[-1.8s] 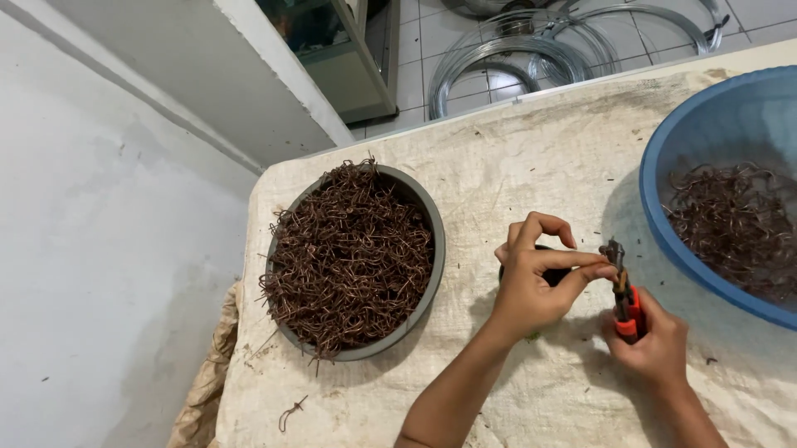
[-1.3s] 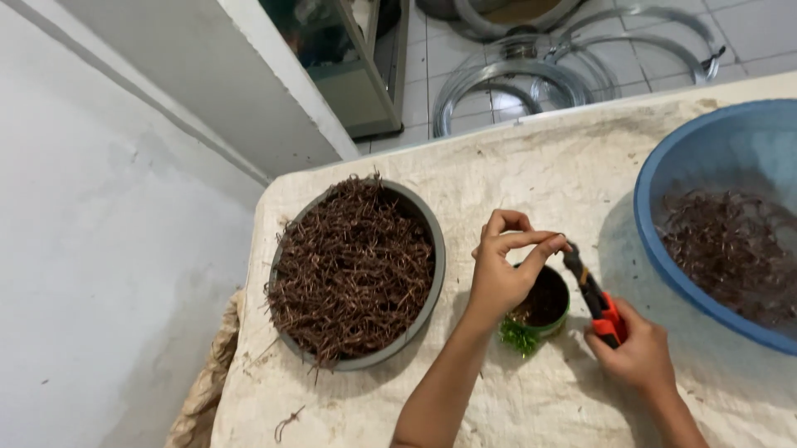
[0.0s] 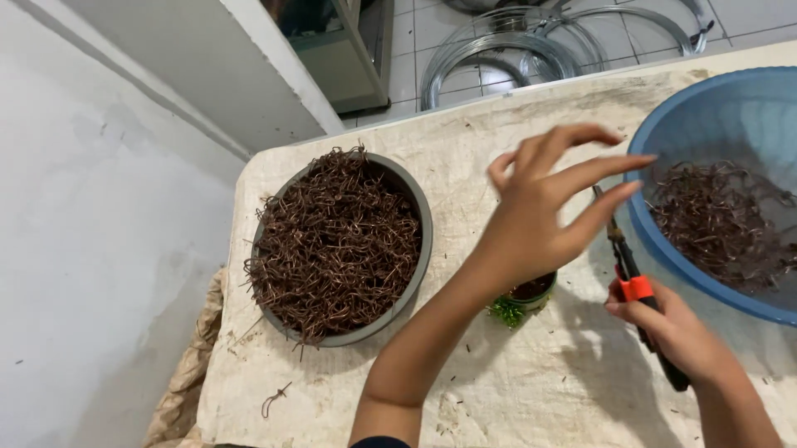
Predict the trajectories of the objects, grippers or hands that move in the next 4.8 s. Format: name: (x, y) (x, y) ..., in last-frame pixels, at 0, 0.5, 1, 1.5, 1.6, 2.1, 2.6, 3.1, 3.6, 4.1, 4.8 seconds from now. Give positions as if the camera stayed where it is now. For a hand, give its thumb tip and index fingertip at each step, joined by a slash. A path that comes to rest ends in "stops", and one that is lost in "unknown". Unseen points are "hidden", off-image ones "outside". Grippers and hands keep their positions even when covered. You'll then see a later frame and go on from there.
red and black wire cutters: (631, 276) (589, 256) (594, 252) (589, 258) (589, 255) (581, 260) (584, 261) (599, 263) (606, 261) (605, 270) (598, 271)
twisted rusty wire piece: hidden hidden hidden hidden hidden (424, 213) (436, 223) (497, 197) (532, 191) (528, 179) (542, 208)
left hand: (632, 197)/(646, 158) (404, 278)/(411, 262) (391, 253)/(382, 229) (390, 233)/(396, 238) (383, 231)/(394, 236) (405, 202)/(401, 195) (444, 215)/(429, 211) (496, 207)/(491, 195) (533, 202)/(528, 198) (525, 192)/(505, 178) (542, 205)/(523, 195)
right hand: (609, 304)/(617, 303) (584, 277)/(590, 294) (586, 286)/(592, 287) (581, 288)/(580, 285) (580, 286)/(583, 284) (578, 282)/(578, 270) (586, 292)/(577, 287) (591, 293)/(590, 287) (598, 287)/(589, 281) (591, 299)/(588, 274) (580, 298)/(580, 271)

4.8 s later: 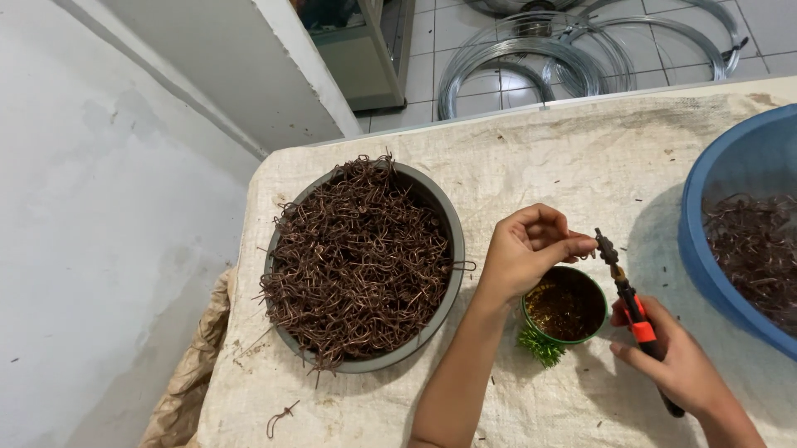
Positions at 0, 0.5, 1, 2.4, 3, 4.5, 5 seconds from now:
red and black wire cutters: (635, 314) (635, 315) (642, 315) (618, 283) (616, 278) (613, 273) (609, 276)
twisted rusty wire piece: (589, 250) (596, 249) (610, 254) (572, 237) hidden hidden hidden
twisted rusty wire piece: (461, 265) (461, 265) (461, 265) (461, 265) (461, 265) (460, 254) (442, 227)
left hand: (590, 247)/(567, 233) (592, 248)/(577, 241) (613, 262)/(585, 258) (568, 237)/(542, 231) outside (471, 265)/(457, 250) (437, 230)/(445, 210)
right hand: (614, 342)/(613, 310) (623, 353)/(613, 310) (623, 336)/(641, 302) (615, 316)/(617, 308) (601, 308)/(624, 323) (604, 311)/(615, 300) (587, 319)/(603, 308)

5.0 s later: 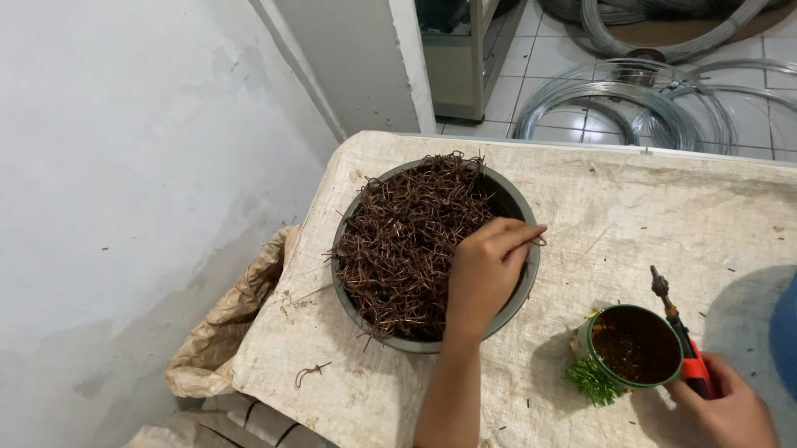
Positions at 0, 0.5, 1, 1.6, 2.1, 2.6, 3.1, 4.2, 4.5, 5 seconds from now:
red and black wire cutters: (685, 341) (677, 340) (689, 350) (690, 359) (695, 363) (692, 365) (696, 357) (674, 351) (662, 327) (678, 359)
twisted rusty wire piece: (539, 240) (653, 250) (663, 257) (679, 270) (703, 288) (694, 298) (696, 298) hidden hidden hidden
left hand: (528, 243)/(543, 225) (643, 249)/(650, 230) (655, 254)/(656, 241) (668, 267)/(671, 258) (686, 285)/(691, 273) (689, 287)/(691, 277) (701, 287)/(694, 290) outside outside (772, 296)/(785, 254)
right hand: (650, 378)/(667, 372) (661, 377)/(672, 371) (670, 378)/(674, 370) (667, 394)/(675, 364) (668, 394)/(677, 364) (671, 386)/(678, 366) (675, 388)/(684, 382) (661, 382)/(666, 377) (651, 376)/(675, 388) (667, 391)/(667, 364)

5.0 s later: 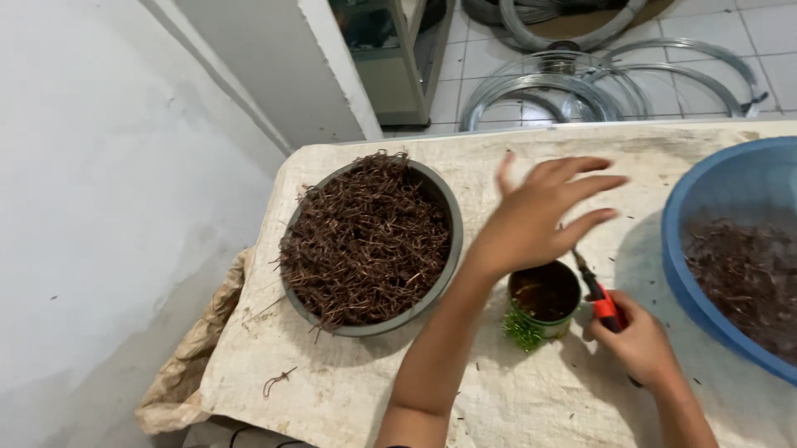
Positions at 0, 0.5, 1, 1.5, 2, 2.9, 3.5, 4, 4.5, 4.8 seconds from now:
red and black wire cutters: (598, 296) (645, 291) (636, 292) (601, 294) (619, 301) (630, 296) (600, 305) (628, 299) (620, 286) (625, 287)
twisted rusty wire piece: hidden hidden hidden hidden (503, 193) (560, 209) (556, 203) (553, 205) (565, 216) (575, 220)
left hand: (616, 214)/(627, 181) (420, 210)/(412, 200) (410, 233)/(419, 239) (416, 198)/(415, 196) (501, 192)/(499, 189) (564, 210)/(554, 207) (554, 206)/(542, 205) (544, 211)/(528, 207) (558, 221)/(542, 218) (552, 218)/(540, 213)
right hand: (592, 325)/(591, 303) (628, 331)/(638, 310) (618, 336)/(626, 305) (590, 332)/(589, 309) (612, 344)/(608, 310) (615, 329)/(611, 293) (594, 344)/(605, 292) (615, 348)/(634, 301) (614, 341)/(630, 279) (618, 340)/(633, 286)

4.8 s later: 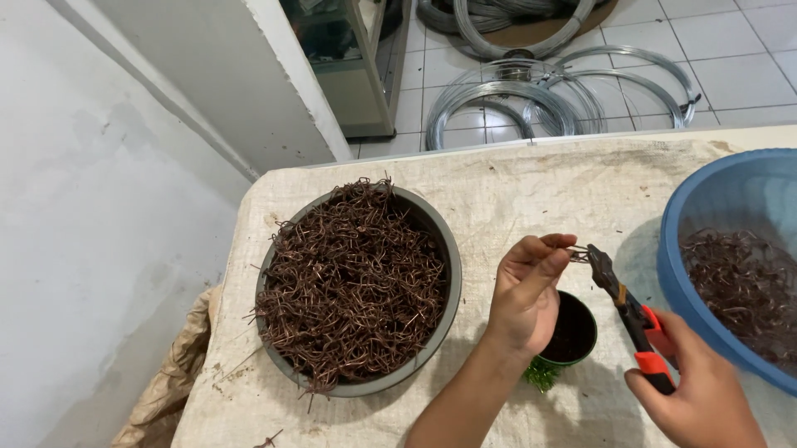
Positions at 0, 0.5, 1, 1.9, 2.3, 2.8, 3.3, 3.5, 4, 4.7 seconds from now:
red and black wire cutters: (631, 316) (628, 314) (633, 314) (631, 307) (631, 307) (631, 305) (632, 309) (635, 310) (619, 298) (591, 284)
twisted rusty wire piece: (579, 254) (580, 257) (590, 257) (598, 272) (593, 273) (614, 278) (611, 278) (616, 286) (605, 274) (571, 269)
left hand: (564, 259)/(549, 255) (564, 266)/(545, 261) (574, 270)/(555, 271) (601, 293)/(594, 301) (595, 288)/(592, 297) (613, 300)/(615, 305) (610, 302)/(607, 308) (618, 313)/(614, 312) (603, 295)/(602, 302) (573, 276)/(567, 285)
right hand: (633, 375)/(639, 313) (624, 374)/(634, 312) (630, 368)/(633, 313) (625, 337)/(635, 298) (615, 342)/(630, 303) (612, 337)/(614, 304) (601, 333)/(631, 279) (602, 321)/(623, 310) (601, 298)/(608, 302) (584, 295)/(597, 304)

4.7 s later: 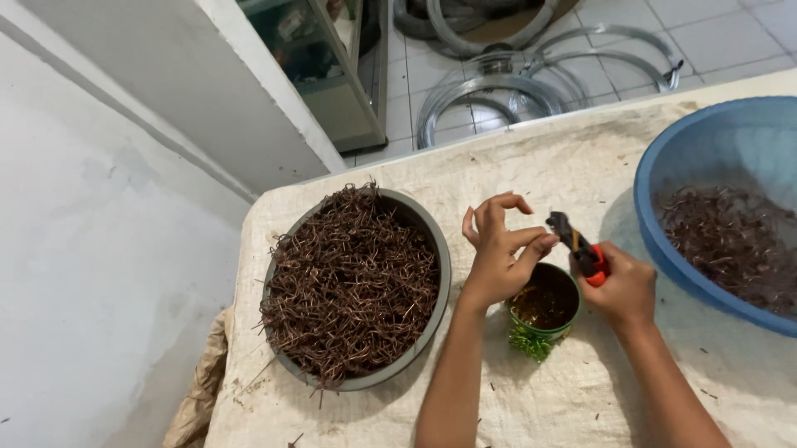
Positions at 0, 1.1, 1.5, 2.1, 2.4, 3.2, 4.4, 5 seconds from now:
red and black wire cutters: (580, 249) (684, 343) (693, 342) (675, 296) (667, 299) (597, 280) (604, 241) (586, 246)
twisted rusty wire piece: hidden hidden hidden hidden hidden hidden (547, 232) (524, 245)
left hand: (552, 240)/(551, 250) (774, 207)/(763, 201) (733, 227)/(720, 207) (421, 256)/(414, 248) (428, 275)/(413, 271) (414, 262)/(417, 268) (521, 244)/(533, 236) (497, 252)/(510, 245)
right hand: (575, 260)/(588, 268) (654, 354)/(650, 315) (655, 351)/(658, 314) (645, 317)/(641, 308) (637, 333)/(643, 273) (588, 301)/(592, 258) (592, 269)/(604, 221) (573, 281)/(601, 228)

